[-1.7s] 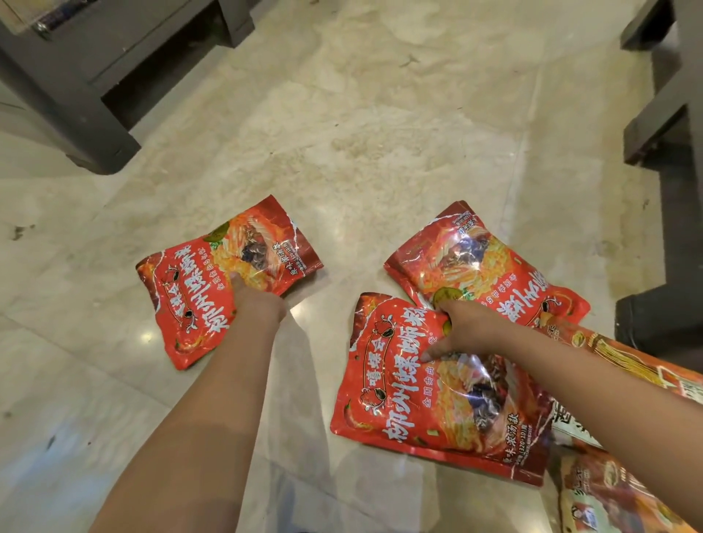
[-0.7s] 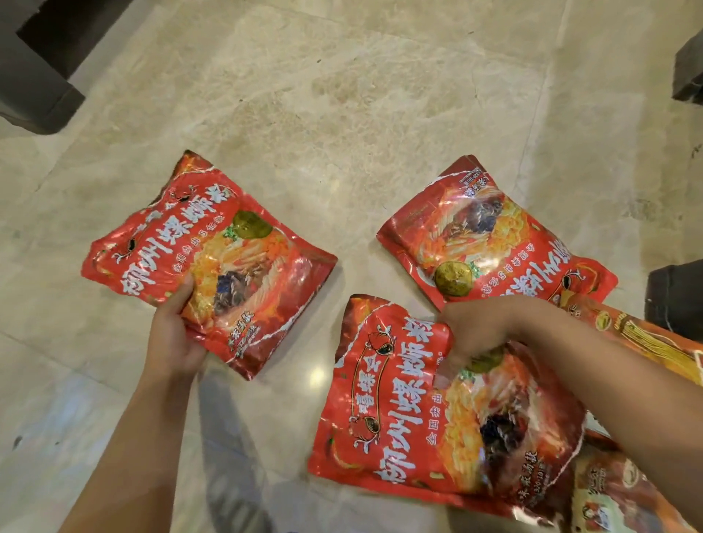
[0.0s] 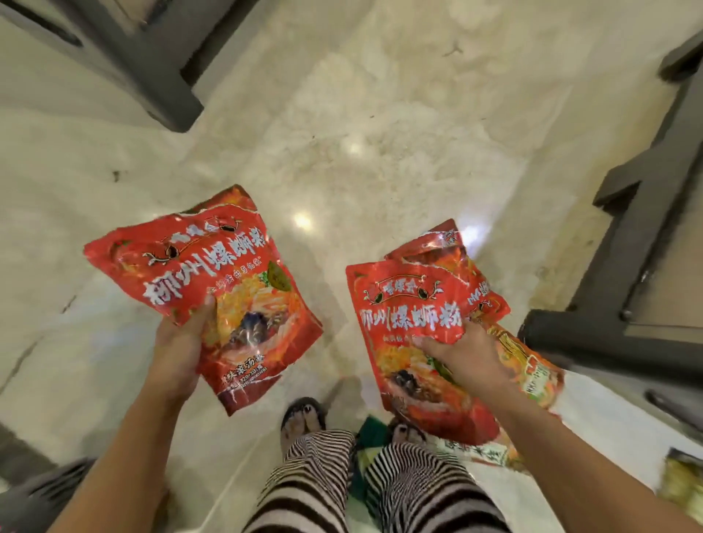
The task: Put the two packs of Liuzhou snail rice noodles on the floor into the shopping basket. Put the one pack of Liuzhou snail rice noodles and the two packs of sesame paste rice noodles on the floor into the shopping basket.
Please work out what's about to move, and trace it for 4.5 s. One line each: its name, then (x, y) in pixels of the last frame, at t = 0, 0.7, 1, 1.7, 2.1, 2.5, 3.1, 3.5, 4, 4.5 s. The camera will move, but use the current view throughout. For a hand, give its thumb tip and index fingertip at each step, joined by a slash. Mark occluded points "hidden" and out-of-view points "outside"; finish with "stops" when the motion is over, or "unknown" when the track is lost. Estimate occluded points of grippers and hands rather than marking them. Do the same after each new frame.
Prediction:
red snail rice noodle pack: (214, 297) outside outside outside outside outside stops
red snail rice noodle pack: (417, 343) hidden outside outside outside outside stops
red snail rice noodle pack: (456, 264) (456, 264) (456, 264) (456, 264) (456, 264) (456, 264) (456, 264) (456, 264) (456, 264) (440, 290)
orange sesame paste rice noodle pack: (527, 368) (527, 368) (527, 368) (527, 368) (527, 368) (527, 368) (527, 368) (527, 368) (527, 368) (500, 367)
right hand: (413, 340)/(440, 332) outside outside outside outside outside outside outside (490, 446)/(534, 443) (481, 364)/(512, 347)

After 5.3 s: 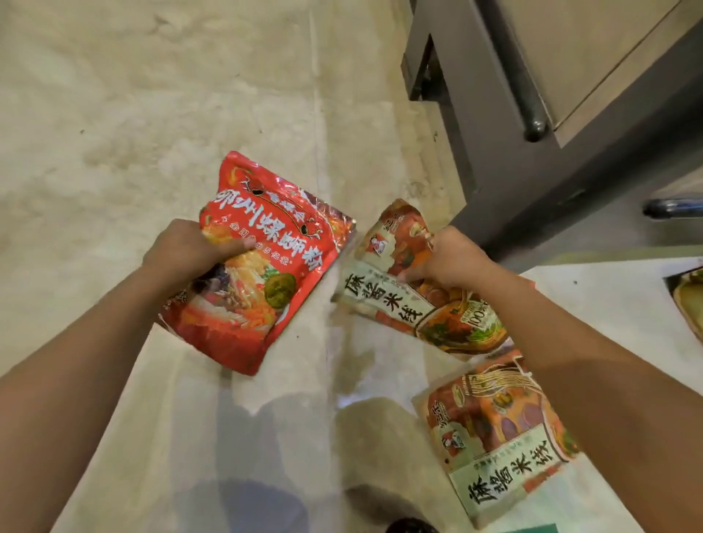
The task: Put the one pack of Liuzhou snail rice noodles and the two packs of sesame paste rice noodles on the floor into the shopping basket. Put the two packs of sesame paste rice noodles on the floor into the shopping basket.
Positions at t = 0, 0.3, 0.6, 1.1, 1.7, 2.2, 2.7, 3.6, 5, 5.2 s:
red snail rice noodle pack: (255, 262) (203, 225) (132, 254) hidden hidden hidden hidden hidden hidden hidden
orange sesame paste rice noodle pack: (423, 286) (384, 263) (384, 279) (387, 424) hidden hidden hidden hidden hidden hidden
left hand: (259, 242)/(222, 256) (201, 204)/(176, 219) (142, 219)/(130, 246) unknown
right hand: (389, 282)/(414, 268) (374, 240)/(371, 246) (375, 251)/(370, 256) (271, 299)/(300, 342) unknown

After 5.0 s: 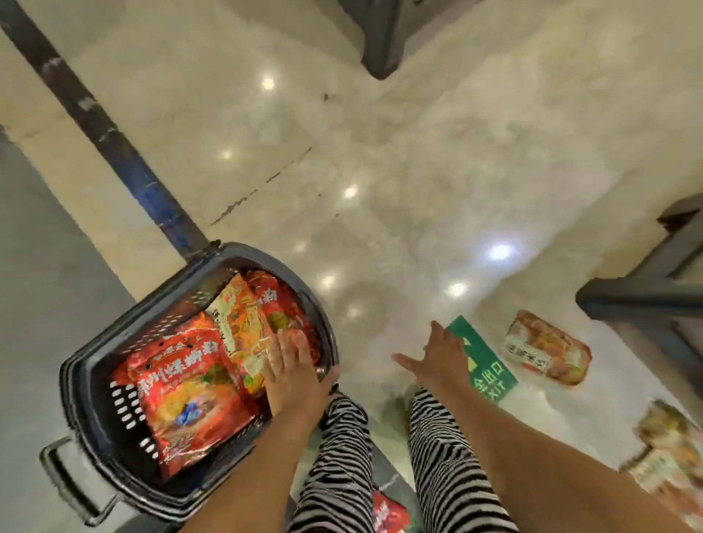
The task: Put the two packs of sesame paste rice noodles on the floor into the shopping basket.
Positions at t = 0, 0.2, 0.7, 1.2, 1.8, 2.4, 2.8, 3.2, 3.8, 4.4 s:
orange sesame paste rice noodle pack: (546, 347) (546, 347) (546, 347) (540, 351) (571, 405) (631, 530) outside outside outside outside
orange sesame paste rice noodle pack: (650, 487) (650, 487) (650, 487) (650, 487) (650, 487) (650, 487) (650, 487) (650, 487) (642, 491) (674, 509)
left hand: (337, 359)/(296, 326) (426, 362)/(391, 314) (563, 367)/(557, 318) (530, 327)/(537, 300) (582, 362)/(596, 338) (658, 465)/(675, 447) (669, 492)/(677, 465) (638, 487)/(656, 458) (651, 500)/(634, 469) (676, 516)/(673, 505)
right hand: (392, 349)/(437, 319) (489, 369)/(529, 356) (603, 399)/(638, 403) (548, 354)/(561, 332) (569, 404)/(573, 410) (641, 528)/(610, 525) outside outside outside outside

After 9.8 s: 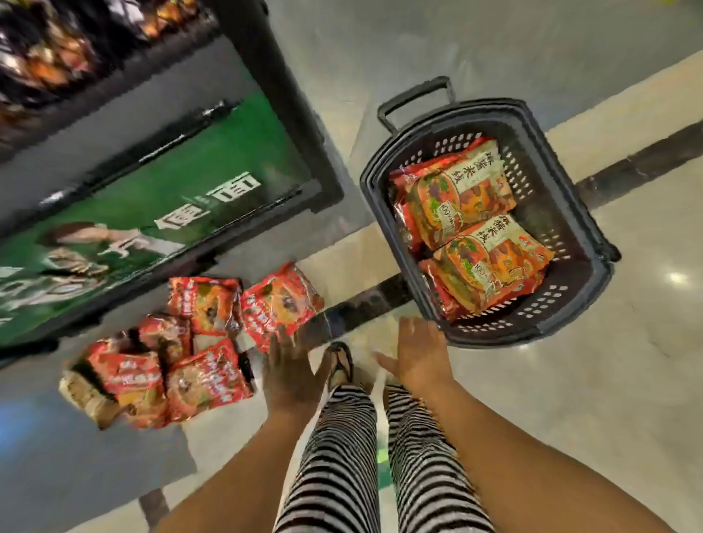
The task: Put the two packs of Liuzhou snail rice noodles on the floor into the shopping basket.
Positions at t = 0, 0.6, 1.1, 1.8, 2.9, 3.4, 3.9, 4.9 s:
red snail rice noodle pack: (204, 304) (204, 304) (204, 304) (206, 303) (207, 298) (213, 301) (222, 316) (258, 297)
red snail rice noodle pack: (280, 306) (280, 306) (280, 306) (279, 308) (285, 310) (285, 307) (309, 296) (435, 355)
left hand: (331, 351)/(301, 340) (205, 416)/(175, 397) (211, 349)/(188, 352) (210, 318)/(207, 331) (217, 308)/(215, 316) (223, 312)/(224, 311) (226, 331)/(228, 329) (242, 330)/(243, 302)
right hand: (371, 358)/(407, 328) (258, 387)/(285, 349) (262, 329)/(270, 300) (267, 314)/(261, 283) (266, 317)/(278, 292) (272, 311)/(282, 298) (289, 301)/(313, 294) (427, 355)/(430, 348)

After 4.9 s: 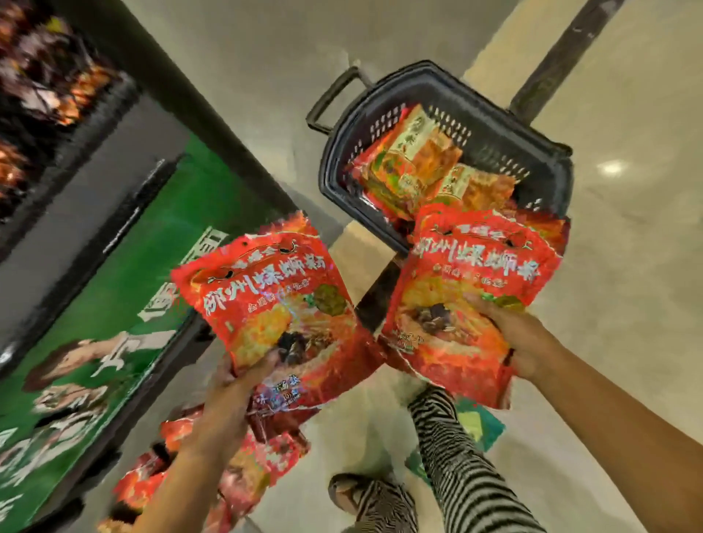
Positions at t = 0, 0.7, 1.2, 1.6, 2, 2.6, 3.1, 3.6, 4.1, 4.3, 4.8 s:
red snail rice noodle pack: (280, 324) (406, 140) (406, 148) (406, 156) (405, 156) (405, 156) (405, 156) hidden hidden hidden hidden
red snail rice noodle pack: (467, 302) (478, 205) (475, 208) (471, 210) (474, 211) (474, 211) (474, 211) hidden hidden hidden hidden
left hand: (284, 355)/(267, 338) (384, 160)/(383, 149) (410, 186)/(397, 134) (407, 189)/(398, 139) (401, 179)/(385, 132) (357, 288)/(308, 278) (256, 486)/(243, 495) outside outside outside outside
right hand: (462, 301)/(459, 299) (486, 185)/(482, 215) (469, 198)/(505, 221) (470, 192)/(491, 229) (460, 208)/(509, 210) (385, 278)/(401, 230) (258, 458)/(241, 393) outside/(152, 527) (176, 528)/(138, 509) (171, 508)/(142, 484) (156, 513)/(150, 514)

